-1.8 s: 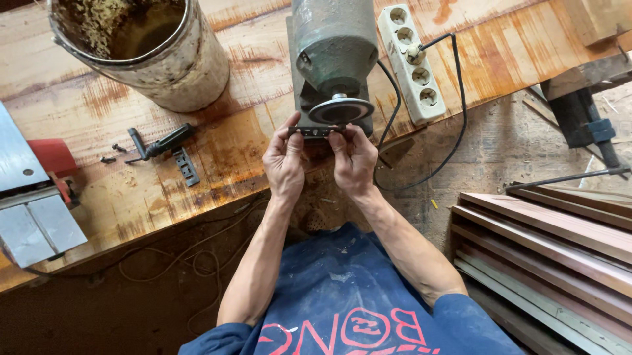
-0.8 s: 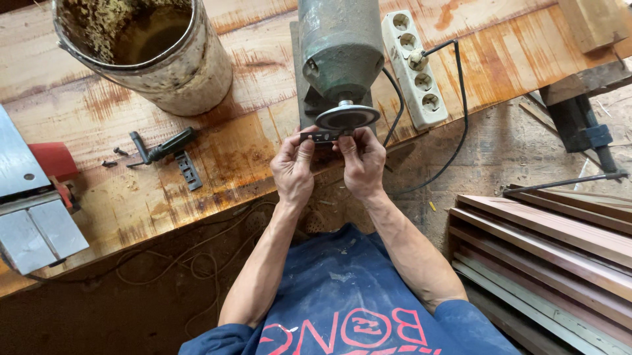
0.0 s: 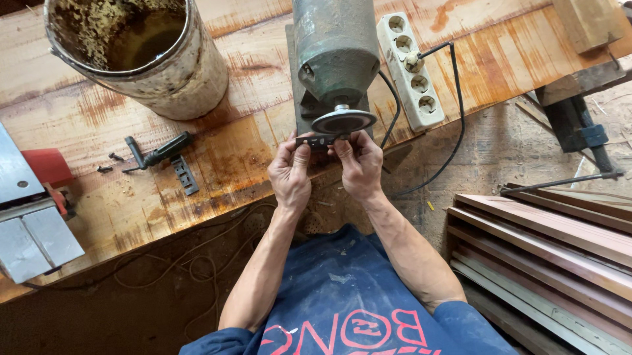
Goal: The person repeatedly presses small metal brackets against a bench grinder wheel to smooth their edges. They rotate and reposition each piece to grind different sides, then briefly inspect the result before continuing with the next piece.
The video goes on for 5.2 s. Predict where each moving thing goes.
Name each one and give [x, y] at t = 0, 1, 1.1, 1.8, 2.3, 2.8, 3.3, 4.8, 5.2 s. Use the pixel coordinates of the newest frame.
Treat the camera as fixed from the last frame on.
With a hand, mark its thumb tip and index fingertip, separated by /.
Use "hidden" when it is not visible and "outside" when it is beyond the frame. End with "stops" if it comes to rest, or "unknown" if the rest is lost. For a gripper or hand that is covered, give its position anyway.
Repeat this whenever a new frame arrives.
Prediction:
small slotted metal bracket: [320, 141] [269, 137] [205, 74] [207, 83] [310, 184] [353, 189] [358, 178] [337, 142] [341, 139]
left hand: [307, 146]/[310, 142] [218, 160]/[232, 153] [202, 163]/[217, 156] [220, 151]/[218, 137] [298, 185]/[303, 172] [342, 190]/[342, 175] [348, 180]/[347, 165] [323, 145]/[321, 142] [324, 141]/[319, 136]
right hand: [337, 140]/[337, 142] [274, 123]/[275, 109] [200, 55]/[197, 40] [217, 65]/[219, 60] [313, 206]/[322, 192] [360, 209]/[367, 195] [366, 198]/[373, 182] [360, 138]/[354, 130] [359, 135]/[354, 129]

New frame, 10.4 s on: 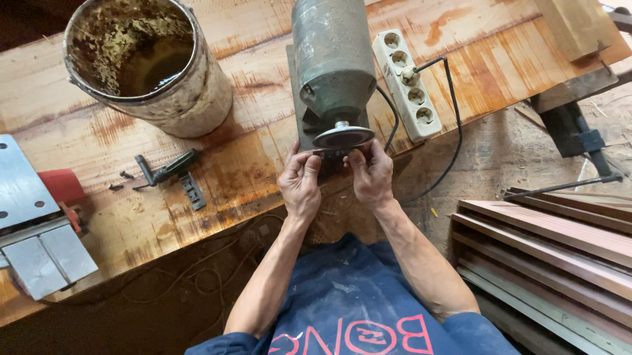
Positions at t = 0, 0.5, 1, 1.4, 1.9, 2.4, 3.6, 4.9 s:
small slotted metal bracket: [333, 153] [315, 183] [320, 185] [321, 185] [324, 194] [323, 198] [329, 151] [323, 155]
left hand: [317, 156]/[319, 155] [301, 185]/[303, 177] [310, 189]/[313, 179] [313, 188]/[315, 179] [310, 197]/[301, 179] [309, 201]/[300, 183] [312, 157]/[313, 149] [307, 162]/[310, 158]
right hand: [351, 150]/[351, 148] [326, 198]/[327, 183] [328, 205]/[330, 188] [329, 206]/[331, 187] [346, 198]/[345, 190] [343, 203]/[345, 193] [345, 150]/[345, 151] [339, 154]/[339, 156]

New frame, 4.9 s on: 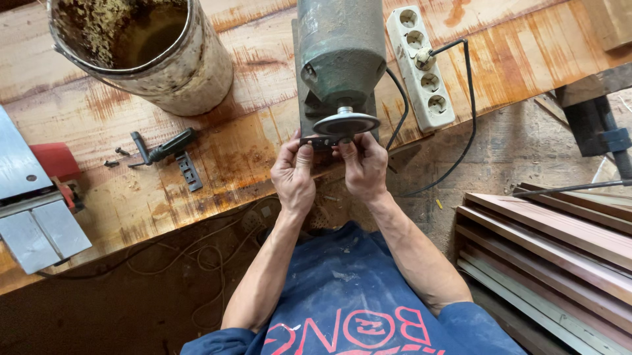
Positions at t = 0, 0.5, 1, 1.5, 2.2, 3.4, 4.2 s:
small slotted metal bracket: [326, 141] [329, 142] [334, 168] [339, 171] [333, 171] [325, 142] [327, 138]
left hand: [309, 147]/[312, 144] [315, 145]/[318, 142] [321, 167]/[320, 155] [328, 169]/[330, 158] [325, 173]/[323, 152] [306, 150]/[311, 139] [311, 144]/[311, 129]
right hand: [342, 141]/[342, 143] [347, 141]/[345, 142] [347, 188]/[348, 172] [344, 194]/[348, 175] [349, 191]/[352, 177] [344, 147]/[345, 140] [345, 140]/[344, 143]

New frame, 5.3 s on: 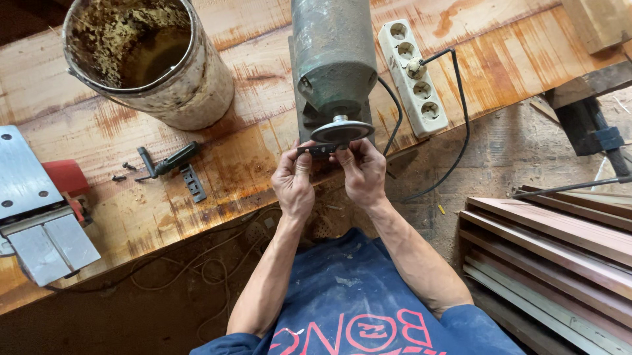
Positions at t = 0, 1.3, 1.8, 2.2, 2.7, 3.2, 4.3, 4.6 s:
small slotted metal bracket: [323, 149] [324, 149] [331, 166] [330, 172] [333, 174] [333, 178] [336, 186] [339, 194]
left hand: [307, 155]/[310, 148] [311, 155]/[315, 148] [316, 170]/[313, 157] [320, 172]/[323, 159] [323, 173]/[327, 160] [326, 178]/[328, 164] [318, 188]/[313, 173] [320, 197]/[316, 180]
right hand: [339, 150]/[340, 151] [343, 150]/[342, 151] [351, 177]/[349, 170] [338, 194]/[340, 177] [340, 194]/[343, 178] [340, 198]/[344, 181] [359, 189]/[357, 180] [361, 196]/[363, 187]

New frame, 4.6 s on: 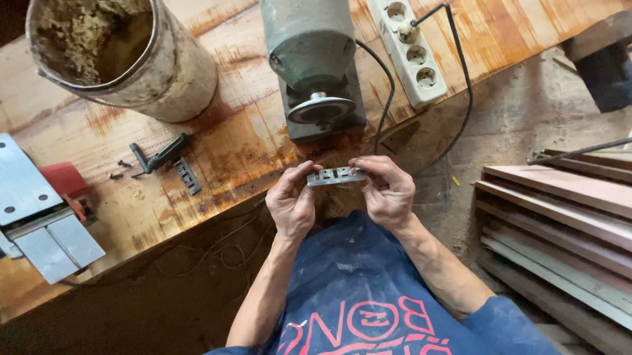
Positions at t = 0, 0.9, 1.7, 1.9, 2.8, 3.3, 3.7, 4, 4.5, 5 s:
small slotted metal bracket: [336, 176] [333, 125] [346, 125] [341, 125] [344, 127] [344, 127] [323, 154] [266, 169] [264, 157] [261, 144]
left hand: [318, 180]/[312, 163] [320, 131]/[318, 122] [331, 131]/[328, 128] [328, 131]/[327, 129] [330, 132]/[328, 130] [330, 132]/[330, 130] [309, 159]/[309, 151] [261, 180]/[266, 168] [203, 164]/[209, 155] [250, 154]/[252, 142]
right hand: [359, 176]/[360, 166] [353, 124]/[351, 116] [364, 121]/[360, 119] [360, 122]/[357, 119] [361, 123]/[358, 121] [361, 124]/[359, 124] [345, 155]/[345, 150] [269, 163]/[272, 154] [126, 16]/[150, 24] [259, 145]/[265, 136]

